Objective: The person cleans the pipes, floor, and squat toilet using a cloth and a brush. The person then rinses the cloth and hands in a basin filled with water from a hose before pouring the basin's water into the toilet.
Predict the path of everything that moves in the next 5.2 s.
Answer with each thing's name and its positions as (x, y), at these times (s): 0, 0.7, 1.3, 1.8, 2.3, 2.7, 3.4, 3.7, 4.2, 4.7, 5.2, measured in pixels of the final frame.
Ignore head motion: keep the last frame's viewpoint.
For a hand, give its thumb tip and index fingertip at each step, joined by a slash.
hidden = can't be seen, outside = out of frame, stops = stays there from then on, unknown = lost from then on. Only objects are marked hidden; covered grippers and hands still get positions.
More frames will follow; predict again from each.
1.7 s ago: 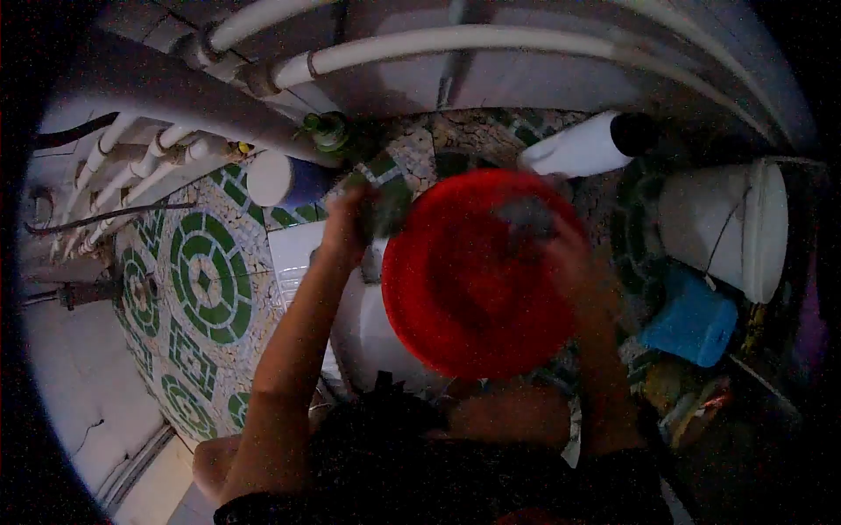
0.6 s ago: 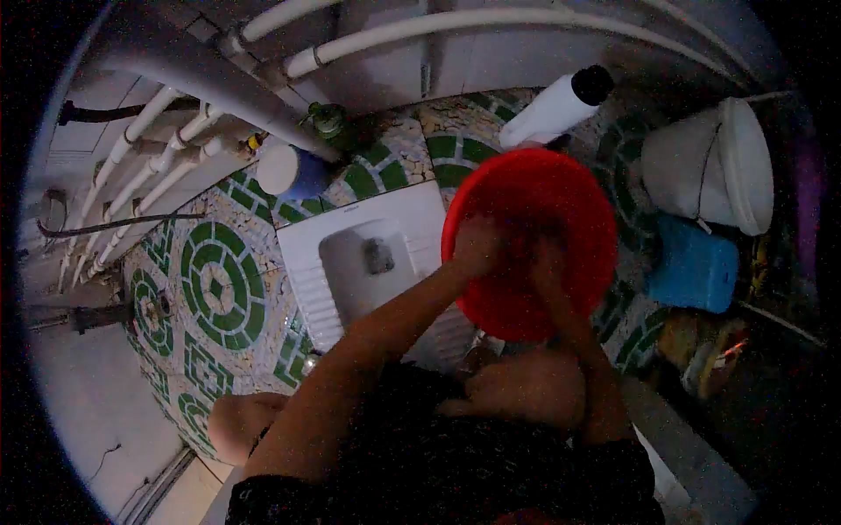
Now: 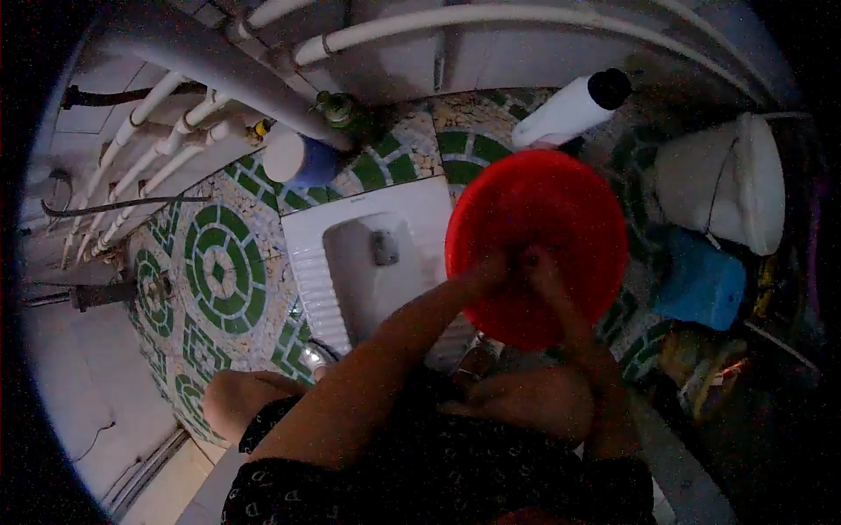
gray scrubbing cloth: (518, 264) hidden hidden (329, 212) (305, 226) (300, 220) (279, 215) (286, 213) (295, 225) (428, 280) (433, 290)
green scouring pad: hidden hidden hidden (327, 242) (301, 251) (300, 249) (284, 244) (288, 243) hidden hidden hidden
gray curved toilet brush: hidden hidden hidden hidden hidden hidden hidden hidden outside hidden (752, 247)
left hand: (509, 260)/(506, 249) (506, 156)/(502, 156) (377, 81)/(404, 89) (296, 175)/(319, 171) (269, 189)/(291, 183) (267, 188)/(287, 184) (237, 188)/(263, 179) (244, 187)/(266, 180) (259, 192)/(280, 186) (426, 263)/(428, 258) (454, 251)/(452, 263)
right hand: (532, 251)/(539, 240) (518, 150)/(510, 155) (436, 72)/(449, 65) outside outside outside outside outside outside unknown

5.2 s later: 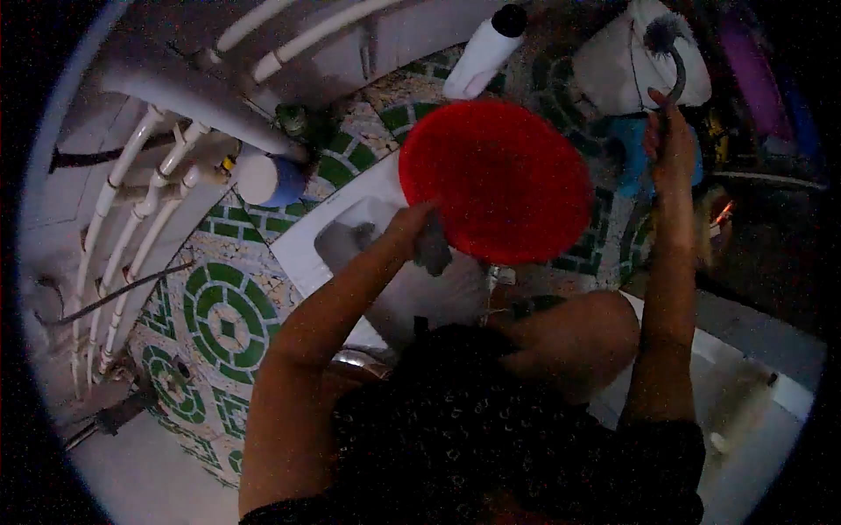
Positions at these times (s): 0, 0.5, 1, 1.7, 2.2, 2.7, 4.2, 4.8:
red plastic basin: (494, 181) (441, 150) (434, 84) (360, 245) (351, 260) (330, 276) (346, 274) (358, 270)
gray scrubbing cloth: (432, 245) (326, 264) (321, 231) (322, 364) (327, 384) (316, 397) (318, 401) (326, 396)
gray curved toilet brush: (675, 87) (616, 157) (614, 225) (437, 86) (426, 86) (380, 150) (390, 144) (411, 97)
left hand: (436, 202)/(439, 216) (329, 224)/(336, 229) (320, 174)/(345, 186) (313, 320)/(321, 332) (311, 344)/(318, 345) (299, 359)/(306, 360) (296, 365)/(315, 364) (306, 361)/(313, 365)
right hand: (636, 115)/(644, 98) (602, 174)/(601, 166) (600, 229)/(597, 223) (433, 110)/(443, 97) (415, 104)/(424, 90) (396, 155)/(398, 136) (412, 154)/(413, 136) (397, 121)/(400, 105)

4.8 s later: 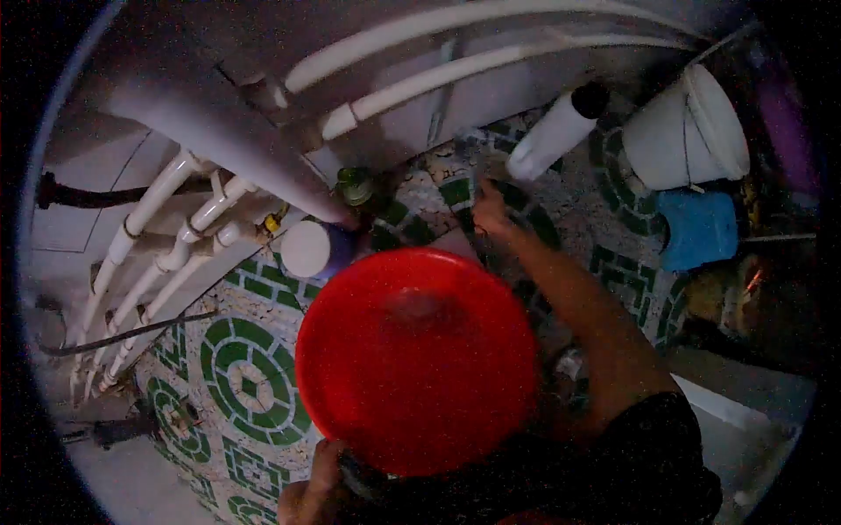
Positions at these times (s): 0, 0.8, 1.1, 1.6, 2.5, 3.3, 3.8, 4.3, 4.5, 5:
red plastic basin: (417, 361) (417, 359) (426, 366) (442, 377) (466, 350) (609, 257) (616, 242) stops
gray scrubbing cloth: (364, 478) (368, 473) (377, 480) (389, 488) (375, 480) (549, 311) hidden hidden hidden (396, 332)
gray curved toilet brush: (476, 171) (467, 192) (443, 183) (428, 170) (575, 217) (522, 300) (537, 281) (605, 211) (616, 144) (562, 153)
white detergent bottle with black cap: (556, 133) (556, 133) (556, 133) (556, 133) (556, 133) (556, 133) (557, 122) (474, 148) (441, 144) (443, 149)
left hand: (344, 442)/(351, 446) (353, 437)/(355, 433) (361, 444)/(363, 437) (371, 449)/(371, 445) (374, 445)/(385, 429) (564, 276)/(560, 280) (545, 157)/(528, 139) (441, 184)/(427, 167) (417, 185)/(402, 171) (389, 299)/(369, 269)
right hand: (459, 196)/(462, 178) (484, 211)/(486, 191) (473, 193)/(475, 173) (453, 163)/(456, 143) (574, 228)/(574, 206) (593, 246)/(595, 228) (584, 266)/(584, 249) (622, 224)/(623, 208) (629, 160)/(631, 145) (587, 152)/(585, 134)

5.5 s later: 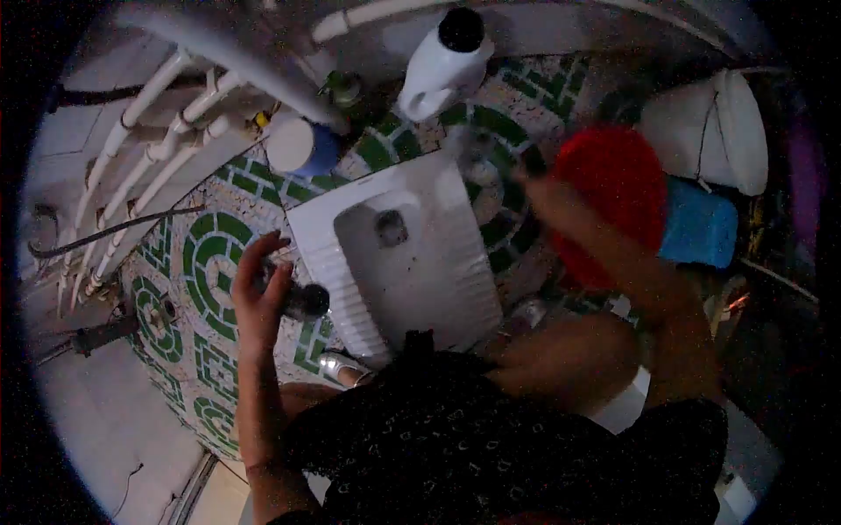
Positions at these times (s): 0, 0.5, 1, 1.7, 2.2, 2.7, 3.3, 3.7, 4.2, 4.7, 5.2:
gray scrubbing cloth: (306, 301) (274, 254) hidden hidden hidden (226, 279) (229, 218) hidden hidden hidden hidden
gray curved toilet brush: (506, 163) (451, 201) (403, 182) (338, 171) (395, 205) (333, 200) (351, 215) (398, 211) (440, 195) (442, 179) (426, 155)
blue canister with white lid: (301, 147) (301, 147) (293, 138) (235, 232) (236, 235) (237, 231) (240, 174) stops
small green bottle: (343, 89) (343, 89) (343, 89) (343, 89) (343, 89) (343, 89) (343, 89) (343, 89) (349, 78) (366, 92) (373, 98)
left hand: (283, 264)/(272, 234) (259, 213)/(258, 201) (322, 160)/(302, 119) (236, 249)/(220, 220) (236, 258)/(210, 213) (232, 253)/(208, 211) (237, 195)/(213, 149) (266, 190)/(253, 173) (361, 100)/(361, 75) (371, 96)/(369, 82) (389, 122)/(362, 80)
right hand: (544, 165)/(548, 143) (467, 253)/(475, 231) (422, 233)/(421, 205) (371, 193)/(352, 167) (420, 238)/(398, 203) (357, 226)/(338, 200) (394, 235)/(363, 213) (433, 246)/(409, 219) (466, 241)/(453, 210) (463, 223)/(454, 193) (447, 190)/(425, 158)

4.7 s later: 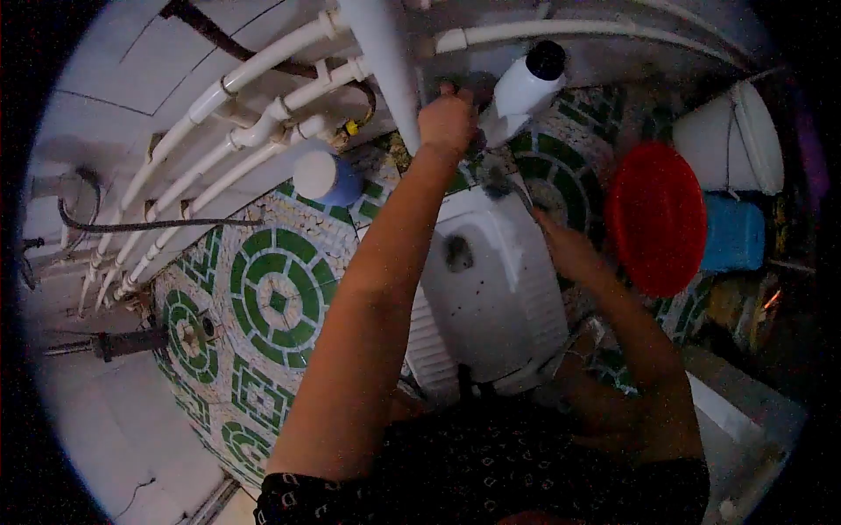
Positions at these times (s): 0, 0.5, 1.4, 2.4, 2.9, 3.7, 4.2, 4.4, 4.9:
gray scrubbing cloth: hidden hidden (382, 199) (355, 248) (331, 247) (306, 253) (299, 249) (307, 255) (355, 221)
green scouring pad: hidden hidden hidden hidden (319, 274) (319, 283) (322, 281) (328, 287) (364, 263)
gray curved toilet brush: (523, 197) (509, 173) (480, 166) (509, 244) (477, 270) (451, 283) (509, 283) (528, 289) (498, 227)
small green bottle: (459, 110) (468, 115) (361, 161) (364, 147) stops
left hand: (463, 114)/(460, 101) (480, 140)/(458, 98) (377, 167)/(347, 151) (334, 198)/(320, 178) (276, 203)/(288, 193) (245, 239)/(261, 223) (249, 235)/(268, 221) (253, 235)/(270, 219) (308, 220)/(335, 206)
right hand: (543, 237)/(534, 209) (529, 207)/(508, 176) (511, 193)/(493, 169) (541, 267)/(519, 236) (515, 289)/(491, 253) (479, 305)/(465, 276) (521, 316)/(518, 288) (524, 320)/(525, 295) (525, 291)/(508, 279)

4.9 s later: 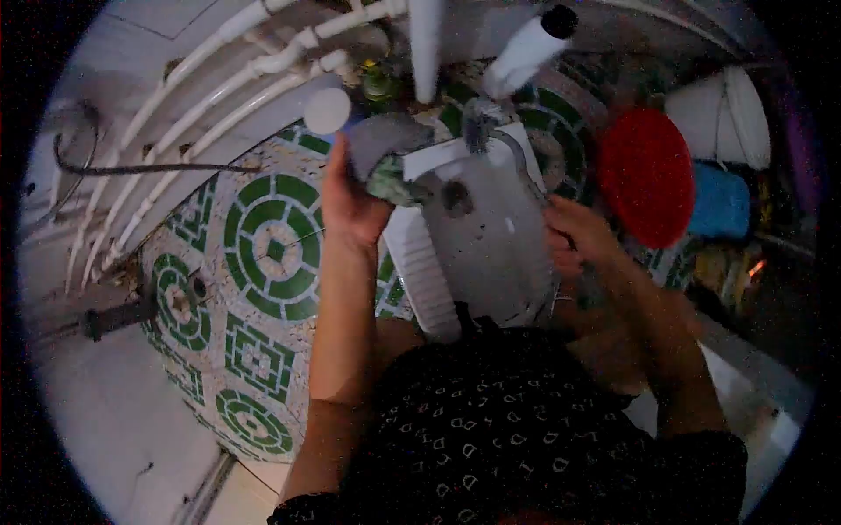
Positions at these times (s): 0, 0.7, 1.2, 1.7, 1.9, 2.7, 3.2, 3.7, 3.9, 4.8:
red plastic basin: (645, 177) (645, 177) (645, 177) (645, 180) (622, 169) (445, 193) (308, 267) (295, 236) (271, 235) (271, 246)
gray scrubbing cloth: (386, 140) (396, 200) (548, 220) (584, 212) (550, 218) (388, 216) (267, 302) (254, 281) (227, 263) (260, 261)
green scouring pad: (393, 182) (407, 227) hidden hidden hidden hidden hidden hidden hidden hidden
gray curved toilet brush: (518, 157) (516, 172) (639, 150) (711, 232) (708, 255) (534, 441) (433, 423) (310, 305) (281, 283) (270, 245)
flexible metal hose: (155, 168) (155, 168) (155, 168) (155, 168) (155, 168) (155, 168) (155, 168) (155, 168) (155, 168) (138, 153)
left hand: (338, 138)/(365, 126) (407, 198)/(407, 192) (557, 188)/(553, 196) (587, 194)/(580, 207) (551, 207)/(542, 201) (395, 219)/(370, 158) (258, 289)/(266, 285) (245, 275)/(243, 271) (227, 269)/(222, 260) (253, 248)/(260, 250)
right hand: (544, 216)/(525, 208) (515, 174)/(512, 190) (659, 162)/(639, 161) (714, 242)/(710, 221) (700, 265)/(709, 246) (488, 481)/(480, 464) (400, 453)/(394, 441) (306, 351)/(319, 339) (291, 313)/(297, 297) (174, 207)/(184, 196)

